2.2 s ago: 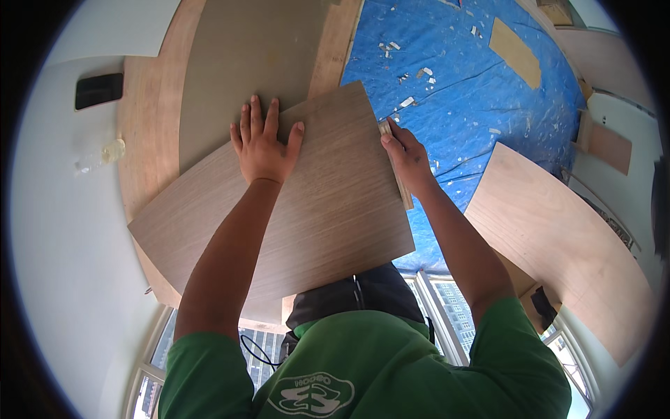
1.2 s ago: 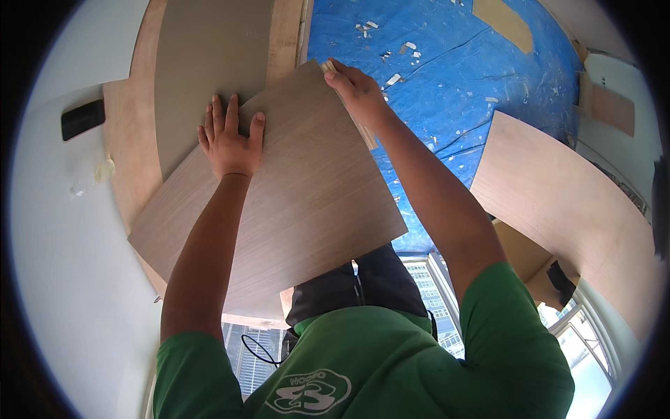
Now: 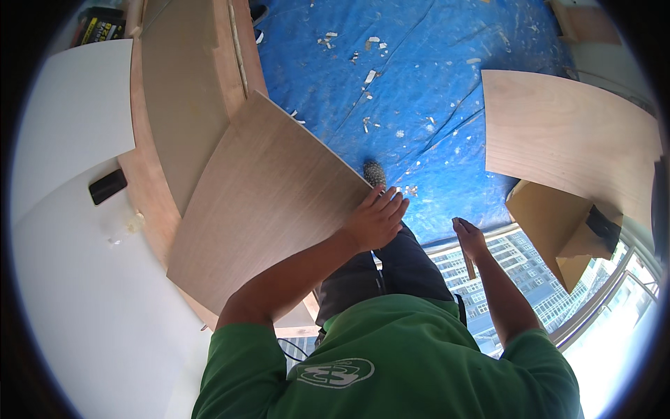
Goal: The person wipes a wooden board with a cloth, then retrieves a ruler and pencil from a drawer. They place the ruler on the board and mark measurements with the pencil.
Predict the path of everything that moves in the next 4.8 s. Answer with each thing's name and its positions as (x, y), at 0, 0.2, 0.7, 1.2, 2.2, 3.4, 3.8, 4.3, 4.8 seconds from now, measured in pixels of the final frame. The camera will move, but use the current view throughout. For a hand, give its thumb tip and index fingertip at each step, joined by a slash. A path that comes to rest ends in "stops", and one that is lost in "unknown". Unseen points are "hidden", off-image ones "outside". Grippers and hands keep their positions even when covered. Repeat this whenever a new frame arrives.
wood-grain panel with white back: (262, 209) (267, 212) (272, 219) (258, 229) (269, 226) (243, 245) (197, 265) (155, 262) (149, 251)
wooden sanding block with black sandpaper: (465, 251) (465, 248) (473, 243) (478, 214) (467, 169) (396, 189) (334, 88) (272, 24) (210, 11)
left hand: (397, 228)/(405, 205) (357, 186)/(353, 169) (298, 131)/(290, 102) (393, 232)/(394, 211) (193, 275)/(193, 285) (234, 326)/(244, 332) (188, 362)/(195, 354) (157, 353)/(153, 343) (139, 342)/(139, 336)
right hand: (454, 225)/(456, 220) (455, 222)/(457, 219) (463, 216)/(465, 217) (462, 190)/(463, 192) (434, 148)/(448, 156) (357, 150)/(363, 159) (234, 24)/(286, 56) outside/(183, 29) unknown

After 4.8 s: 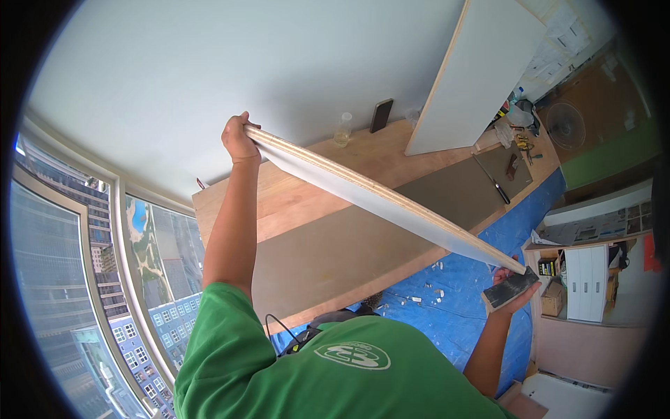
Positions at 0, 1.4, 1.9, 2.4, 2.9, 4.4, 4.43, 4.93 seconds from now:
wood-grain panel with white back: (377, 201) (260, 157) (264, 150) (256, 143) (281, 138) stops
wooden sanding block with black sandpaper: (510, 289) (392, 105) (420, 213) (447, 295) (462, 330) (527, 245) (529, 237) (542, 172)
left hand: (240, 116)/(248, 118) (112, 184)/(116, 179) (111, 159)/(117, 159) (109, 154)/(116, 165) (232, 191)/(228, 188) (467, 246)/(470, 245) (466, 243)/(469, 243) (493, 250)/(486, 253)
right hand: (541, 283)/(525, 261) (420, 70)/(399, 87) (433, 183)/(427, 190) (433, 273)/(438, 282) (445, 315)/(449, 323) (506, 249)/(509, 242) (509, 241)/(512, 234) (527, 180)/(532, 173)

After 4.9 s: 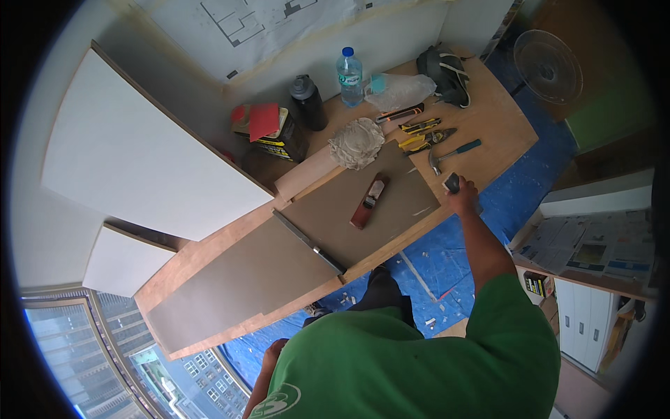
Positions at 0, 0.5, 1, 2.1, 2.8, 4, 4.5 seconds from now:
wooden sanding block with black sandpaper: (456, 189) (466, 174) stops
long metal file with black handle: (311, 244) (311, 244) (311, 244) (309, 242) (436, 153) (462, 120) (453, 123)
left hand: (287, 343)/(287, 341) (307, 362)/(303, 358) (237, 417)/(248, 397) outside (278, 325)/(277, 323) (308, 357)/(306, 357) (311, 340)/(312, 339)
right hand: (447, 193)/(460, 178) (463, 180)/(470, 167) (387, 257)/(383, 253) (340, 254)/(341, 242) (440, 197)/(446, 191) (446, 134)/(454, 131) (380, 204)/(366, 196)

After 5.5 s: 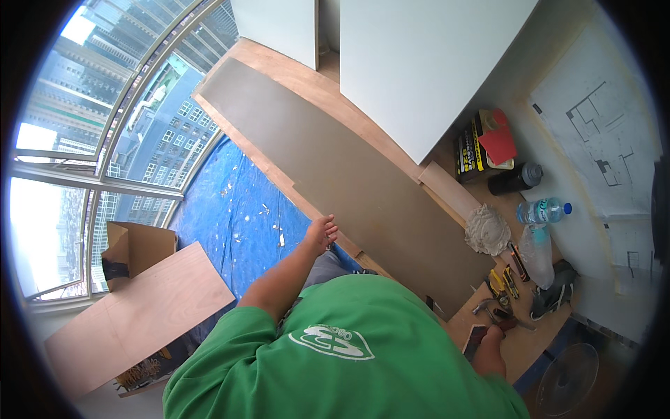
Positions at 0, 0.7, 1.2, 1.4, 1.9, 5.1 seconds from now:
long gray-brown laminate sheet: (345, 178) (345, 178) (345, 178) (324, 164) (327, 166) (85, 150)
left hand: (331, 216)/(330, 219) (317, 237)/(315, 236) (285, 274)/(279, 271) (278, 290)/(271, 287) (331, 216)/(329, 182) unknown
right hand: (503, 318)/(500, 326) (457, 254)/(460, 251) (414, 207)/(431, 193) (419, 203)/(432, 193) (396, 212)/(406, 207) (268, 201)/(263, 218)

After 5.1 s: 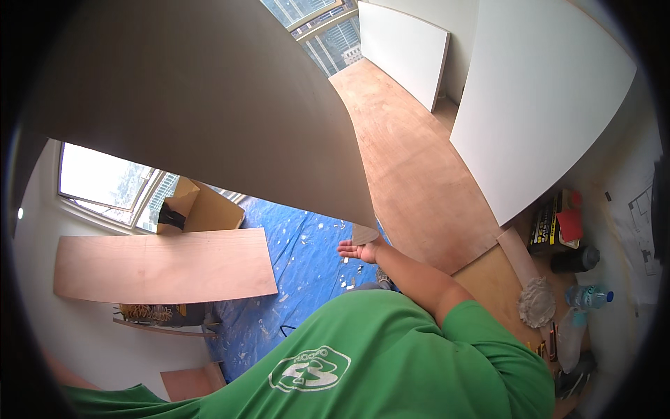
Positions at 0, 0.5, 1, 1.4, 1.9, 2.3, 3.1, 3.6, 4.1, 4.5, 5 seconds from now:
long gray-brown laminate sheet: (199, 100) (270, 127) (370, 147) (407, 185) (407, 203) (401, 195) (418, 216) (422, 230) stops
round off-white cloth: (537, 303) (537, 303) (537, 303) (537, 303) (537, 303) (537, 303) (537, 303) (537, 303) (538, 301) (473, 284) (431, 274)
right hand: (361, 215)/(350, 230) (450, 249)/(451, 246) (476, 323)/(480, 321) (475, 358)/(480, 357) (469, 385)/(478, 390) (479, 388)/(484, 392) (479, 380)/(486, 382) (499, 347)/(500, 351) (531, 301)/(534, 302) (464, 298)/(467, 296) (413, 263)/(430, 252)

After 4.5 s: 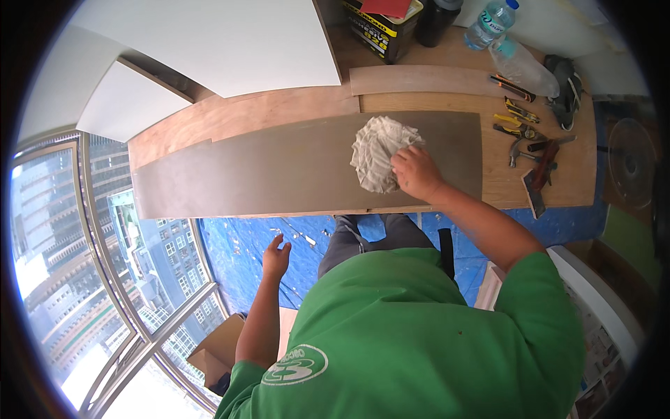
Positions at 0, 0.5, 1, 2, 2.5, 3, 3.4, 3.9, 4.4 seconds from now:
long gray-brown laminate sheet: (306, 168) (308, 165) (310, 167) (312, 171) (297, 179) (278, 178) (283, 175) hidden hidden
round off-white cloth: (386, 154) (353, 188) (449, 190) (446, 136) (287, 152) (278, 148) (220, 185) (344, 204) (203, 211)
left hand: (289, 244)/(281, 235) (296, 200)/(268, 166) unknown
right hand: (398, 169)/(398, 164) (332, 200)/(329, 176) (429, 188)/(439, 169) (433, 120)/(451, 112) (304, 133)/(310, 111) (331, 130)/(339, 110) (329, 131)/(339, 110) unknown

